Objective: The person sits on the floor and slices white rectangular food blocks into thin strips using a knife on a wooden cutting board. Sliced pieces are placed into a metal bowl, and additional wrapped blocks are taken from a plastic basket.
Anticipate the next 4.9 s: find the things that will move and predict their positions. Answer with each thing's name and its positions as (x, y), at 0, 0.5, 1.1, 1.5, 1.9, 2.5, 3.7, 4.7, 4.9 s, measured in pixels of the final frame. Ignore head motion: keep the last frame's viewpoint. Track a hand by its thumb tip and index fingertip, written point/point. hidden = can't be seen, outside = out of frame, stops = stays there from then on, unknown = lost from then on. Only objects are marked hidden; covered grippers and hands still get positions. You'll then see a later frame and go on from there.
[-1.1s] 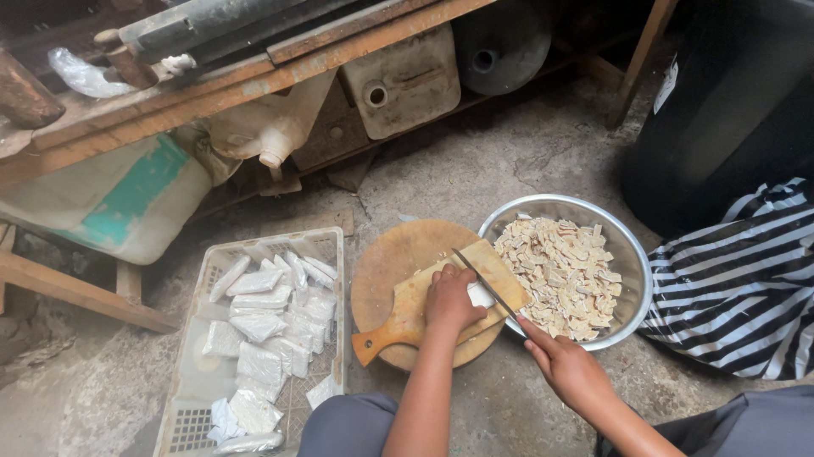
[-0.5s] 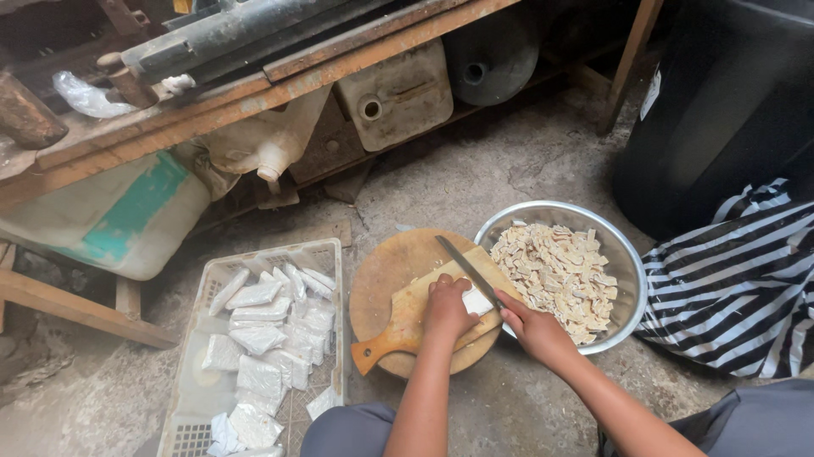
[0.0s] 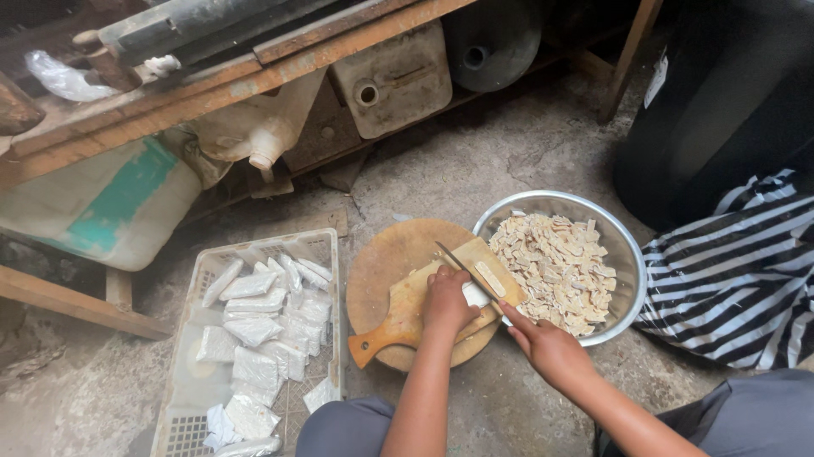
left hand: (476, 313)/(470, 279) (475, 310)/(468, 277) (474, 309)/(467, 278) (476, 310)/(469, 280) (474, 310)/(466, 280) (473, 309)/(466, 280) (473, 307)/(465, 278) (462, 315)/(449, 280) (463, 314)/(455, 280)
right hand: (512, 336)/(502, 306) (508, 322)/(500, 292) (510, 303)/(504, 284) (516, 334)/(506, 304) (501, 310)/(494, 286) (504, 332)/(494, 302) (501, 308)/(492, 288) (510, 341)/(503, 311) (515, 341)/(508, 312)

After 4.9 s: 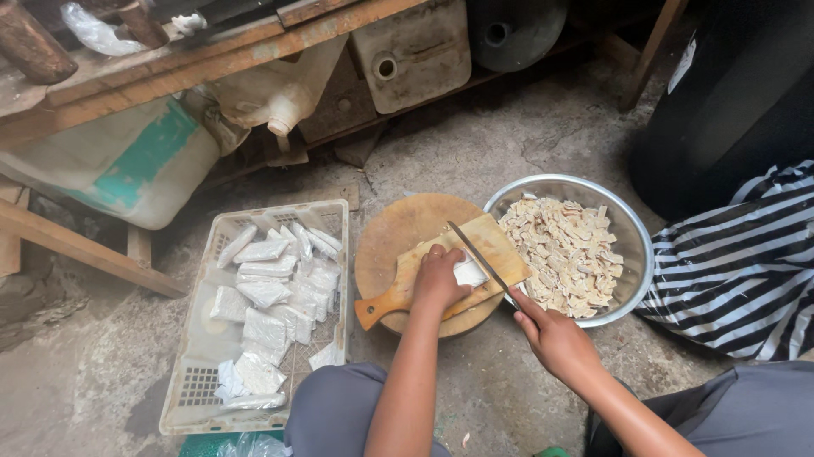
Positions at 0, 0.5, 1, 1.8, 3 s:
right hand: (518, 318)/(513, 290) (516, 320)/(510, 290) (513, 303)/(509, 277) (500, 294)/(496, 269) (504, 318)/(496, 286)

